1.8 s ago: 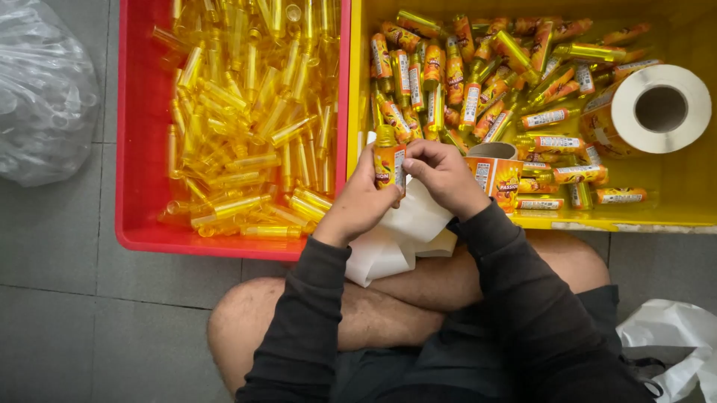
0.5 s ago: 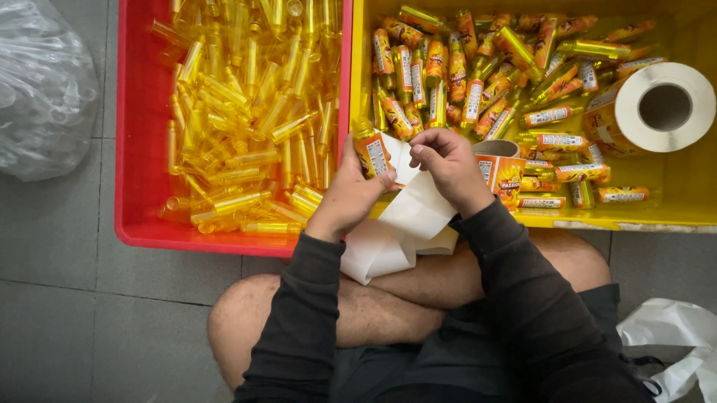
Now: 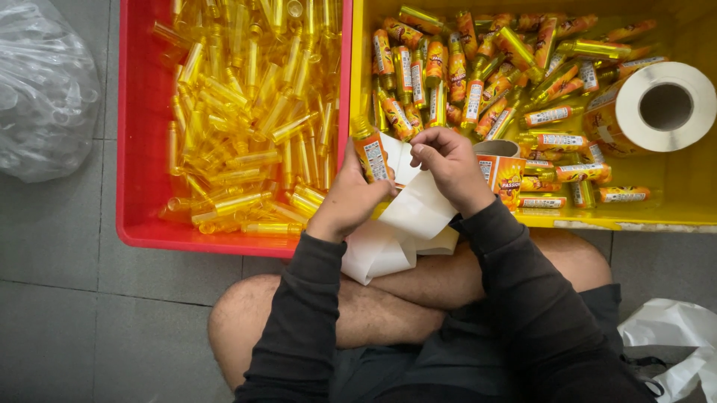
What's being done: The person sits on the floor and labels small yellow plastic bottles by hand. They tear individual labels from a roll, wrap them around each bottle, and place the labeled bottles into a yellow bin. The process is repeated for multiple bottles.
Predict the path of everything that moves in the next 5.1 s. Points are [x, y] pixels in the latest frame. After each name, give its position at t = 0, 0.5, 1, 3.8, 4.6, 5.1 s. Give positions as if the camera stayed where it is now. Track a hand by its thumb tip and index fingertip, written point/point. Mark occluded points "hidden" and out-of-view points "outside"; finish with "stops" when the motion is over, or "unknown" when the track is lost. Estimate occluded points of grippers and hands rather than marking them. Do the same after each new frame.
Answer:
yellow bottle with orange label: [373, 156] [354, 151] [370, 156] hidden hidden hidden
strip of orange labels on white backing: [419, 208] [420, 207] [418, 207] [244, 281] [453, 270] [422, 274]
single orange Passion label: hidden hidden hidden hidden outside [418, 363]
left hand: [391, 185]/[374, 142] [379, 147]/[374, 153] [398, 174]/[388, 160] unknown
right hand: [416, 148]/[413, 144] [417, 147]/[414, 142] [417, 144]/[415, 142] [326, 390]/[306, 314] outside [429, 393]/[425, 373]

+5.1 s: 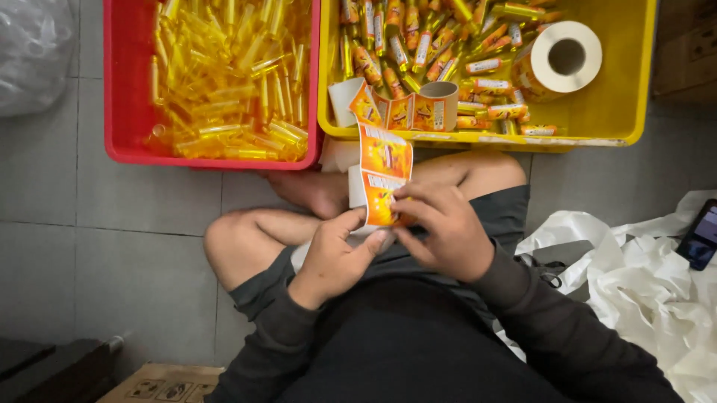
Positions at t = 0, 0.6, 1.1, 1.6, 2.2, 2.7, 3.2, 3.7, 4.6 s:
unlabeled yellow plastic bottle: hidden hidden hidden hidden hidden [260, 102] [337, 34] [305, 86] [298, 113]
strip of orange labels on white backing: [384, 157] [339, 152] [355, 178] [346, 171] [354, 150] stops
single orange Passion label: [383, 201] [360, 195] [447, 151] [311, 221] [388, 143] [431, 52] [417, 22] [404, 38] [435, 57]
left hand: [388, 233]/[385, 228] [375, 232]/[388, 232] [302, 248]/[280, 197] [300, 235]/[266, 191] [302, 132]/[298, 132] [273, 113]/[254, 97] [339, 48]/[325, 26] [314, 85]/[310, 73] [303, 107]/[301, 109]
right hand: [392, 226]/[388, 205] [399, 212]/[385, 206] [462, 145]/[457, 137] [312, 218]/[313, 165] [406, 138]/[404, 134] [446, 56]/[454, 49] [418, 30]/[427, 12] [409, 41]/[421, 24] [441, 79]/[449, 61]

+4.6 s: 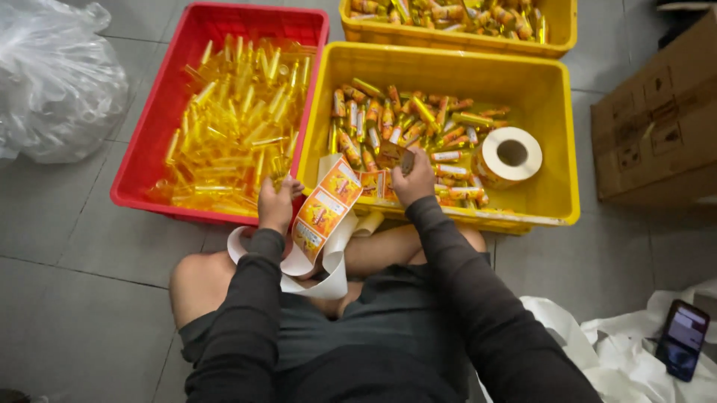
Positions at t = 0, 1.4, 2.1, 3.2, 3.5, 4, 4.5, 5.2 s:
unlabeled yellow plastic bottle: [282, 185] [282, 191] [283, 192] [322, 220] [335, 241] [288, 225] [275, 250] [278, 248]
strip of orange labels on white backing: [319, 218] [319, 218] [319, 218] [333, 213] [356, 229] [349, 231] [351, 235] [346, 220]
single orange Passion label: [394, 157] [386, 175] [389, 182] [389, 181] [388, 180] [387, 179] [386, 179] hidden
left hand: [286, 180]/[285, 183] [278, 177]/[281, 177] [282, 178]/[283, 179] [332, 231]/[327, 212] [336, 254]/[341, 233] [294, 239]/[297, 224] [283, 260]/[275, 248] [283, 251]/[288, 246]

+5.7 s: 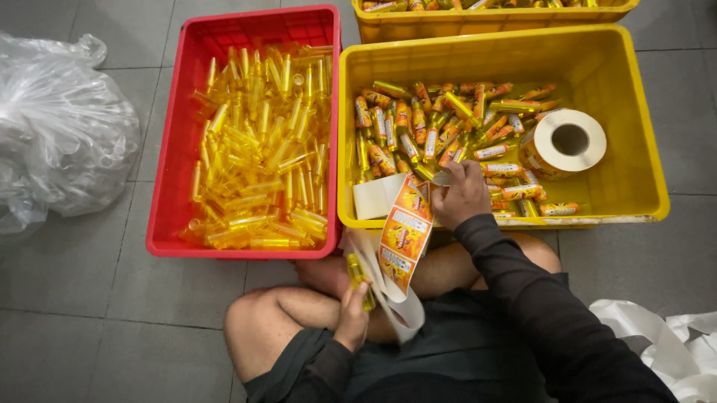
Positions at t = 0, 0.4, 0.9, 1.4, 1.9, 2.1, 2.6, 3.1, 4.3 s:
unlabeled yellow plastic bottle: [360, 282] [358, 269] [330, 276] [310, 281] [342, 282] [337, 286] [329, 281] [341, 287] [365, 318]
single orange Passion label: hidden hidden hidden hidden hidden hidden [432, 204] hidden [444, 167]
left hand: [361, 287]/[372, 281] [359, 268]/[368, 267] [339, 286]/[341, 283] [322, 291]/[320, 283] [353, 296]/[351, 286] [348, 297]/[345, 288] [340, 289]/[338, 280] [351, 300]/[347, 285] [375, 324]/[366, 305]

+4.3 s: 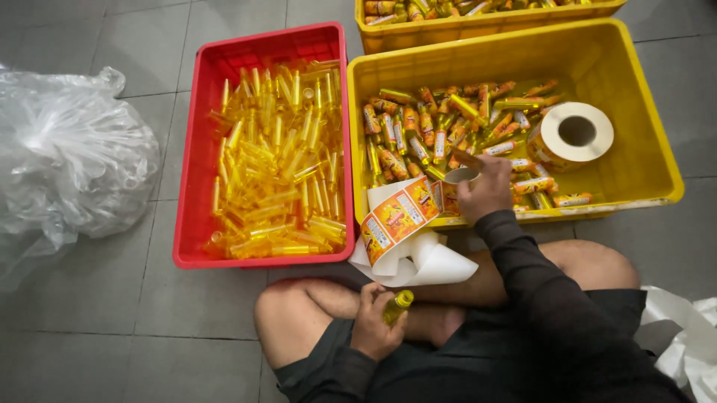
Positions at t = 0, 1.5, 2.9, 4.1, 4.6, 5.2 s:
unlabeled yellow plastic bottle: [394, 308] [319, 213] [374, 204] [428, 179] [434, 179] [444, 177]
single orange Passion label: [466, 159] [441, 170] [489, 168] [499, 165] [483, 178] [487, 175]
left hand: [404, 314]/[395, 296] [320, 211]/[320, 203] [383, 209]/[372, 188] [430, 201]/[411, 156] [426, 180]/[431, 154] [433, 175]/[440, 153]
right hand: [470, 181]/[480, 157] [450, 168]/[457, 162] [489, 176]/[508, 156] [493, 174]/[511, 144] [481, 185]/[493, 151] [487, 182]/[500, 147]

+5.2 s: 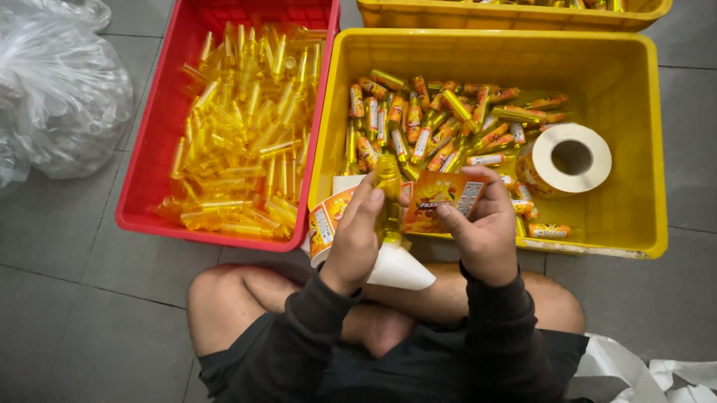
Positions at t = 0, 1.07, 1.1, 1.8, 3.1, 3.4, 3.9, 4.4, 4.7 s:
unlabeled yellow plastic bottle: [389, 199] [386, 202] [385, 200] [391, 196] [390, 199] [388, 201] [388, 201] [372, 211] [339, 225]
single orange Passion label: [441, 203] [445, 203] [445, 200] [443, 204] [439, 206] [440, 206] [439, 208] [430, 213] [415, 228]
left hand: [373, 196]/[393, 170] [363, 189]/[394, 170] [361, 190]/[391, 169] [392, 205]/[378, 162] [375, 195]/[384, 160] [378, 198]/[384, 163] [384, 203]/[384, 164] [372, 238]/[359, 174] [341, 255]/[321, 188]
right hand: [439, 211]/[463, 173] [444, 209]/[471, 174] [444, 208]/[471, 173] [439, 212]/[465, 169] [431, 210]/[454, 168] [434, 211]/[457, 170] [433, 215]/[458, 172] [425, 221]/[448, 174] [409, 239]/[429, 193]

